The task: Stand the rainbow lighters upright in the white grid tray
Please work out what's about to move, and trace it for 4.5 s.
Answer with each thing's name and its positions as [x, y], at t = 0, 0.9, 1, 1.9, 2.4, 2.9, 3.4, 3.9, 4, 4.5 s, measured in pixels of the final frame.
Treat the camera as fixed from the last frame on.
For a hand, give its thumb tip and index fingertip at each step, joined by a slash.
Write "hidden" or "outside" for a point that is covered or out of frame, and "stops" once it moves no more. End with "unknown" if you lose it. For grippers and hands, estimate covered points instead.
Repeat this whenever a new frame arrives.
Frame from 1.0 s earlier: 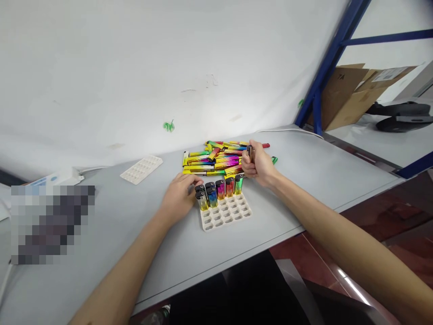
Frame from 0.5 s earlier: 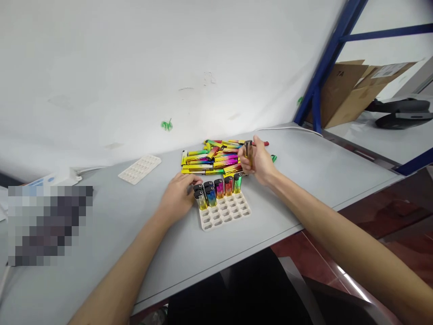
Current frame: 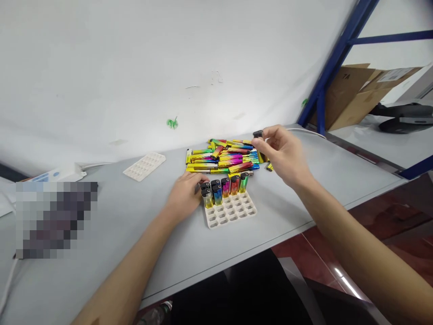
gold-yellow lighter with black top: [260, 147] [225, 191] stops
green and yellow lighter: [271, 166] [271, 166] [271, 166] [274, 163] [261, 143] [250, 156] [259, 157] [257, 157] [258, 158] [255, 151]
right hand: [253, 140]/[261, 140] [226, 197]/[229, 192] [226, 196]/[229, 191] [266, 165]/[279, 159] [251, 147]/[253, 143] [247, 145]/[248, 150] [254, 144]/[257, 159] [254, 142]/[256, 158] [253, 145]/[256, 159] [256, 138]/[250, 149]

